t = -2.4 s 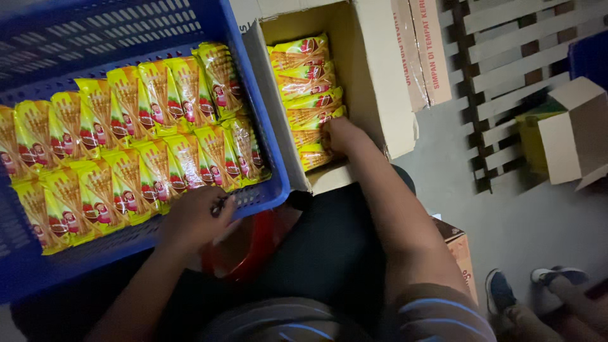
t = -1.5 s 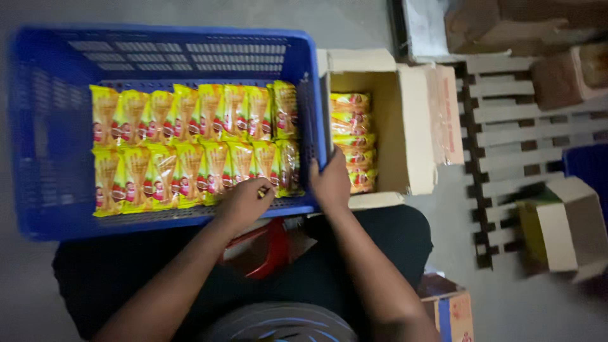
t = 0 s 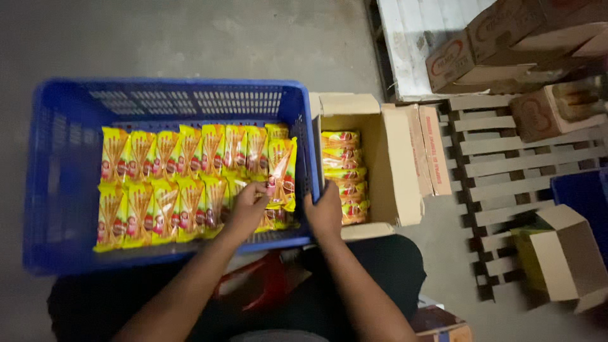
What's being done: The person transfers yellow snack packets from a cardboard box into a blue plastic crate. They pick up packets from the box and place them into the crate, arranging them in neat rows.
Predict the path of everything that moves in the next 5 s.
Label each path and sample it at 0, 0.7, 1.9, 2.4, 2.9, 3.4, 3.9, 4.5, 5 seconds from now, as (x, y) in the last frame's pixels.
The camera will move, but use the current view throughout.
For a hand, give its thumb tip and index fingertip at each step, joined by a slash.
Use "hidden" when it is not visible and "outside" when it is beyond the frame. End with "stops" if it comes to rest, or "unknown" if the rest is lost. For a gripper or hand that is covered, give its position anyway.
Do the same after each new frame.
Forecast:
yellow snack packet: (281, 173) (320, 221) (327, 141) (331, 141) (334, 138) (336, 135) (346, 141) stops
left hand: (266, 197)/(266, 195) (305, 248)/(304, 239) (292, 245)/(284, 235) (292, 243)/(284, 235) (293, 241)/(283, 237) (293, 240)/(283, 236) (293, 241)/(284, 235) (289, 237)/(278, 237) (229, 220)/(233, 219)
right hand: (309, 194)/(324, 183) (327, 228)/(334, 219) (347, 144)/(335, 134) (342, 142)/(338, 137) (334, 135)/(358, 130) (321, 135)/(357, 133) (331, 155)/(353, 146) (316, 185)/(325, 181) (310, 192)/(331, 182)

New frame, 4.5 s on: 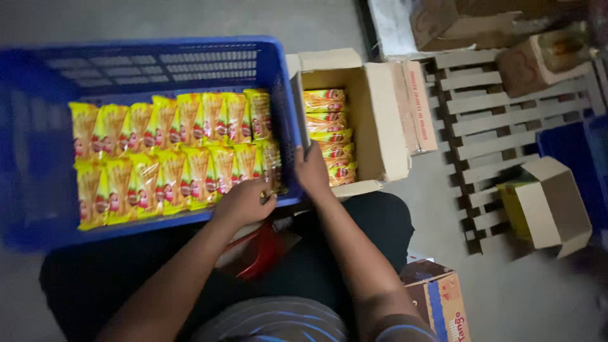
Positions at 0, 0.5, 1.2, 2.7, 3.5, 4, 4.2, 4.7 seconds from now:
yellow snack packet: (90, 195) (90, 195) (96, 181) (214, 189) (367, 141) (338, 122) (327, 120) (326, 119)
left hand: (275, 198)/(264, 200) (212, 185)/(216, 185) (99, 185)/(103, 182) (219, 198)/(206, 183) (280, 211)/(267, 202) (271, 213)/(266, 206) (269, 213)/(264, 205) (268, 215)/(261, 206)
right hand: (299, 146)/(308, 143) (293, 154)/(315, 143) (300, 151)/(316, 147) (248, 202)/(252, 174) (367, 151)/(374, 146) (345, 127)/(339, 120) (332, 124)/(334, 121) (317, 122)/(351, 109)

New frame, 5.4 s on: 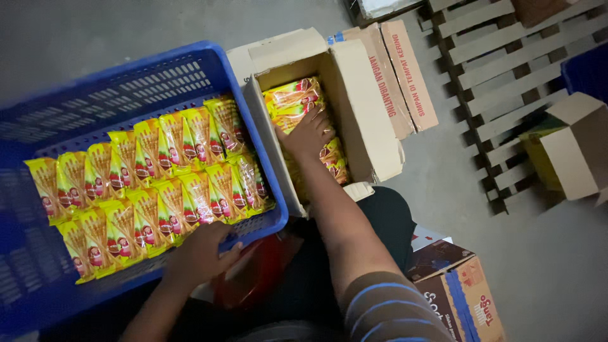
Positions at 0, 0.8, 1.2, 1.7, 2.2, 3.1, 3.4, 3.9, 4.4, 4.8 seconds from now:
yellow snack packet: (97, 241) (97, 241) (97, 241) (97, 241) (119, 229) (103, 234) (50, 237) (205, 247) (302, 188) (319, 143)
left hand: (240, 246)/(234, 236) (238, 246)/(230, 240) (240, 246)/(232, 240) (132, 247)/(138, 238) (105, 229)/(109, 220) (101, 240)/(100, 237) (64, 251)/(52, 250) (199, 271)/(193, 274) (230, 245)/(229, 235) (237, 240)/(233, 236)
right hand: (274, 126)/(319, 107) (259, 172)/(280, 153) (265, 179)/(282, 164) (274, 175)/(294, 151) (273, 169)/(292, 145) (273, 169)/(293, 146) (272, 170)/(293, 151) (212, 234)/(219, 225) (316, 190)/(317, 173) (325, 141)/(317, 136)

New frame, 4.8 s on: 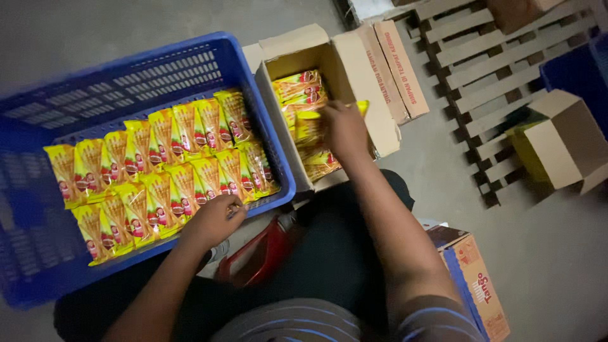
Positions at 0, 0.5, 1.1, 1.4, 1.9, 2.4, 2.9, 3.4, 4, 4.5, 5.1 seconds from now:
yellow snack packet: (321, 123) (305, 118) (304, 116) (303, 117) (303, 115) (310, 117) stops
yellow snack packet: (116, 226) (116, 226) (116, 226) (116, 226) (116, 226) (116, 226) (116, 226) (116, 226) (116, 213) (118, 214) (144, 208)
left hand: (246, 210)/(242, 210) (244, 213)/(241, 210) (244, 211)/(242, 210) (244, 212)/(242, 209) (244, 212)/(238, 212) (245, 211)/(233, 215) (230, 221)/(227, 215) (108, 217)/(113, 219) (145, 212)/(141, 212) (146, 206)/(143, 204) (143, 213)/(132, 200)
right hand: (326, 121)/(319, 117) (309, 129)/(302, 126) (284, 135)/(323, 112) (285, 135)/(321, 115) (301, 120)/(313, 115) (268, 147)/(286, 126) (271, 145)/(289, 126) (280, 143)/(294, 123) (277, 140)/(294, 117) (283, 141)/(297, 125) (269, 143)/(272, 124)

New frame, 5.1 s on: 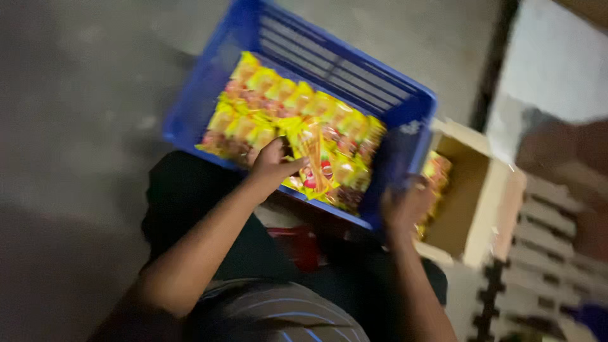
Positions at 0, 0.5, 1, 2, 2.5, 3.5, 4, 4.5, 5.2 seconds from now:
yellow snack packet: (312, 157) (370, 236) (452, 224) (411, 201) (408, 199) (419, 204) (426, 206) stops
left hand: (307, 159)/(301, 144) (370, 246)/(367, 221) (347, 202)/(345, 194) (346, 198)/(340, 203) (347, 200)/(340, 203) (353, 200)/(343, 204) (344, 197)/(342, 198) (275, 153)/(271, 151) (284, 156)/(277, 150)
right hand: (396, 184)/(417, 176) (373, 242)/(376, 227) (453, 238)/(463, 228) (402, 218)/(406, 207) (397, 208)/(399, 203) (416, 201)/(420, 204) (389, 209)/(408, 204) (388, 209)/(408, 205) (390, 213)/(416, 205)

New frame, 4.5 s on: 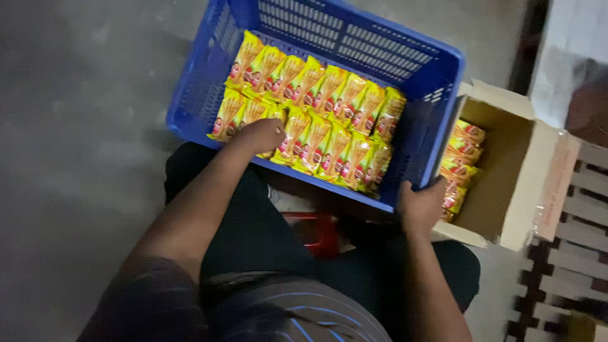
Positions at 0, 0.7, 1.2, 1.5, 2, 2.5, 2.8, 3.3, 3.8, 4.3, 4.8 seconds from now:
yellow snack packet: (272, 128) (275, 125) (310, 121) (334, 144) (372, 189) (476, 184) (439, 198) (423, 194) (424, 196) (429, 191) (433, 195)
left hand: (285, 134)/(282, 132) (296, 136)/(289, 132) (302, 116)/(295, 116) (329, 148)/(314, 124) (378, 206)/(371, 180) (369, 183)/(365, 177) (370, 181)/(362, 179) (365, 182)/(358, 183) (368, 181)/(358, 183) stops
right hand: (410, 186)/(433, 180) (413, 190)/(442, 180) (408, 185)/(431, 181) (407, 185)/(439, 166) (380, 191)/(381, 183) (493, 194)/(505, 188) (448, 198)/(450, 195) (428, 207)/(425, 198) (430, 208)/(437, 211) (417, 201)/(439, 198) (448, 206)/(448, 208)

